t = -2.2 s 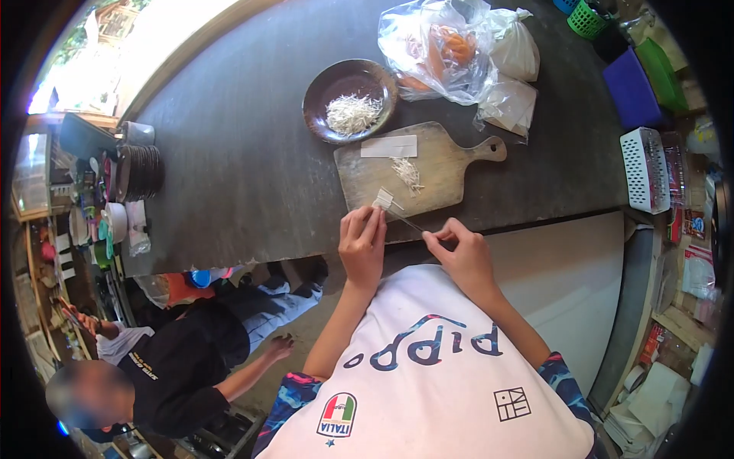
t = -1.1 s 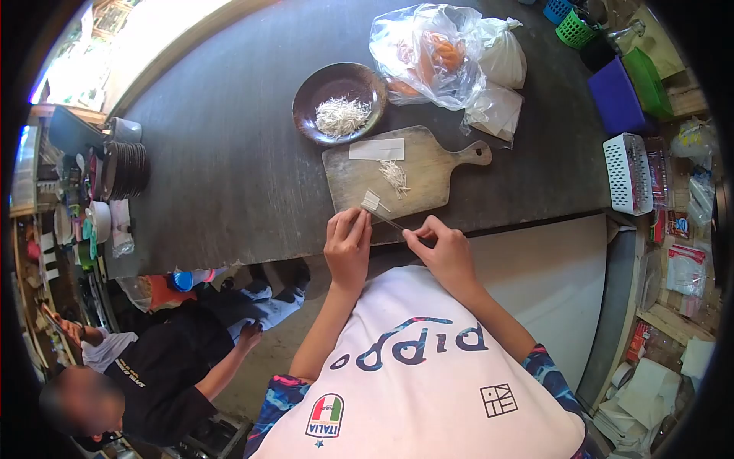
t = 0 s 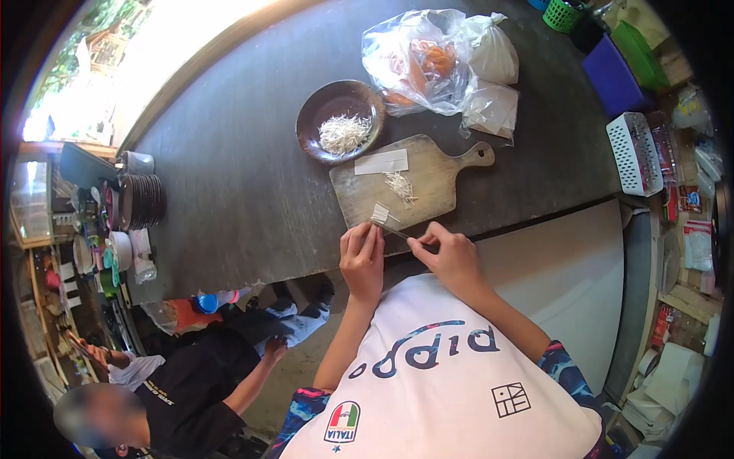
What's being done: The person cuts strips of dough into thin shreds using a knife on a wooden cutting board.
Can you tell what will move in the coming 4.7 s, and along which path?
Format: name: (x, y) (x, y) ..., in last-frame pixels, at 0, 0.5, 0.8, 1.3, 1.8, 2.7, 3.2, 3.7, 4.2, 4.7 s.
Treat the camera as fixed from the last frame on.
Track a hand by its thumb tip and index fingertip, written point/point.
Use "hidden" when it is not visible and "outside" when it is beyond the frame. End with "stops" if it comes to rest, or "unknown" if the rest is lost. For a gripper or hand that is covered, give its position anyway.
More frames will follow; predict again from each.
small kitchen knife: (399, 234) (406, 236) (389, 229) (385, 228) (382, 227) (395, 233) (401, 237) (404, 239) stops

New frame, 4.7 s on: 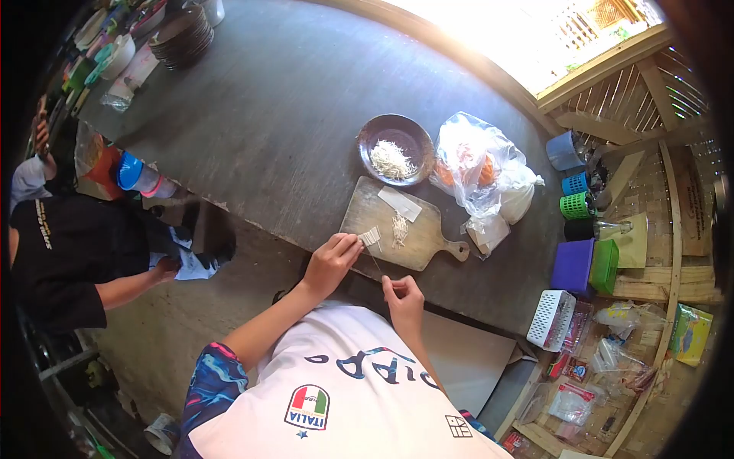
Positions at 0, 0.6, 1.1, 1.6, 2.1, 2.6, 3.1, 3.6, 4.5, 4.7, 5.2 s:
small kitchen knife: (377, 269) (380, 272) (380, 271) (380, 271) (376, 264) (381, 258) (393, 249) (390, 258) (392, 257) (391, 256) (387, 253)
white dough strip: (361, 240) (361, 240) (361, 240) (361, 240) (357, 237) (352, 233) (360, 236) (367, 240) (377, 238) stops
small bunch of dough shreds: (370, 236) (370, 236) (370, 236) (370, 236) (370, 236) (385, 226) (393, 227) (393, 227) hidden hidden hidden
left hand: (358, 252)/(358, 244) (357, 252)/(358, 244) (356, 251)/(357, 243) (357, 253)/(357, 244) (355, 253)/(356, 244) (349, 242)/(351, 232) (367, 249)/(368, 242) (362, 248)/(365, 238) (371, 248)/(378, 238) stops
right hand: (384, 277)/(389, 287) (385, 279)/(390, 291) (384, 279)/(389, 288) (385, 279)/(390, 289) (382, 271)/(387, 281) (390, 268)/(394, 279) (396, 261)/(397, 270) (394, 271)/(395, 278) stops

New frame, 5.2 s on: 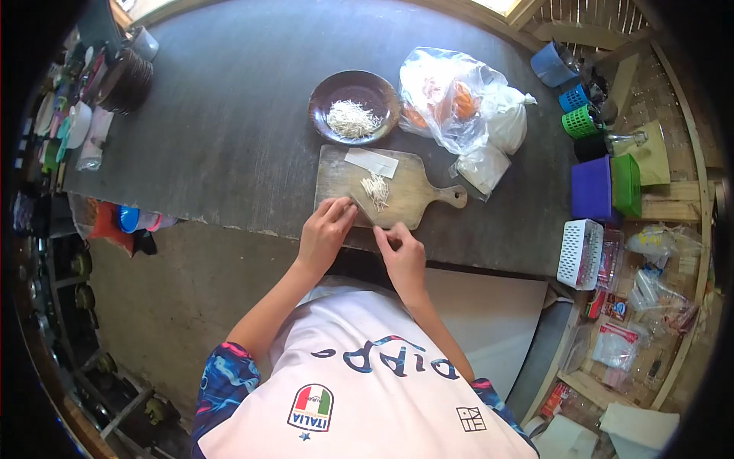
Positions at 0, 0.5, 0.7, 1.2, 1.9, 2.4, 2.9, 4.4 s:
small kitchen knife: (369, 219) (376, 228) (371, 220) (377, 223) (387, 225) (382, 227) (378, 225) (372, 222)
right hand: (381, 234)/(392, 245) (384, 239)/(394, 249) (378, 231)/(388, 240) (385, 234)/(394, 246) (397, 235)/(405, 247) (390, 237)/(398, 247) (385, 235)/(395, 244) (379, 232)/(390, 240)

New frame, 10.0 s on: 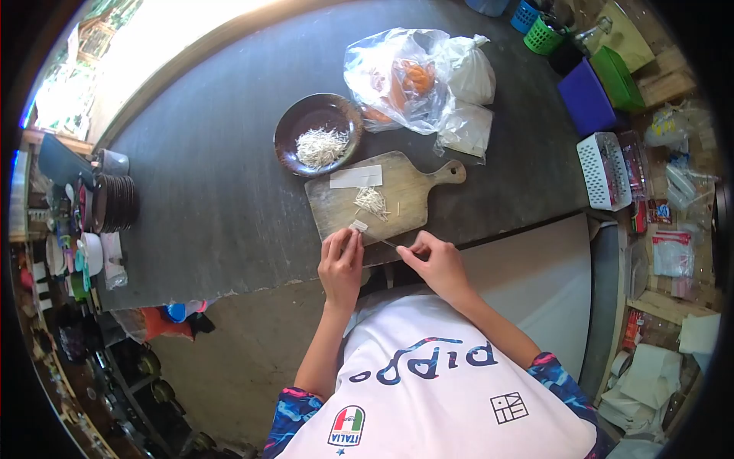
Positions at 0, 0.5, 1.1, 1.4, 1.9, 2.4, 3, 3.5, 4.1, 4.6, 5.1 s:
small kitchen knife: (388, 242) (387, 242) (373, 236) (391, 242) (392, 245) (388, 244) (371, 236) stops
right hand: (397, 250)/(412, 252) (398, 249)/(412, 250) (386, 243)/(401, 245) (401, 250)/(416, 251) (401, 251)/(416, 252) (398, 249)/(414, 251) (384, 244)/(400, 245) stops

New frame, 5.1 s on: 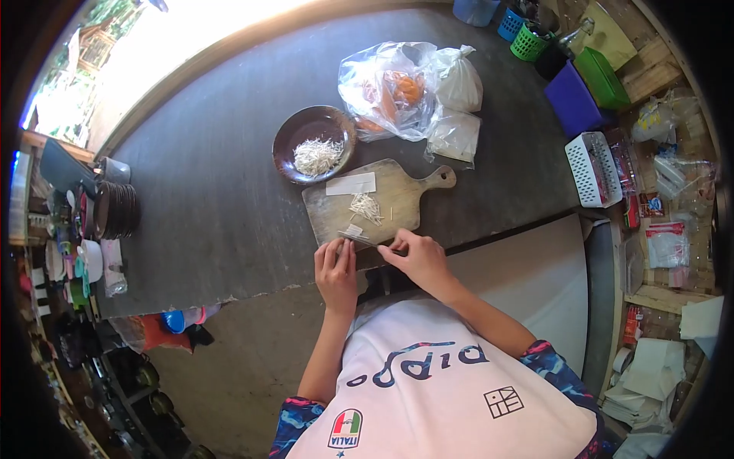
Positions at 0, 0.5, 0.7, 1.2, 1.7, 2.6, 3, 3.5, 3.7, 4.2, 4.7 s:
small kitchen knife: (368, 243) (369, 245) (378, 246) (379, 247) (375, 246) (382, 249) (379, 247) (380, 248) (365, 246) (360, 244) (358, 244)

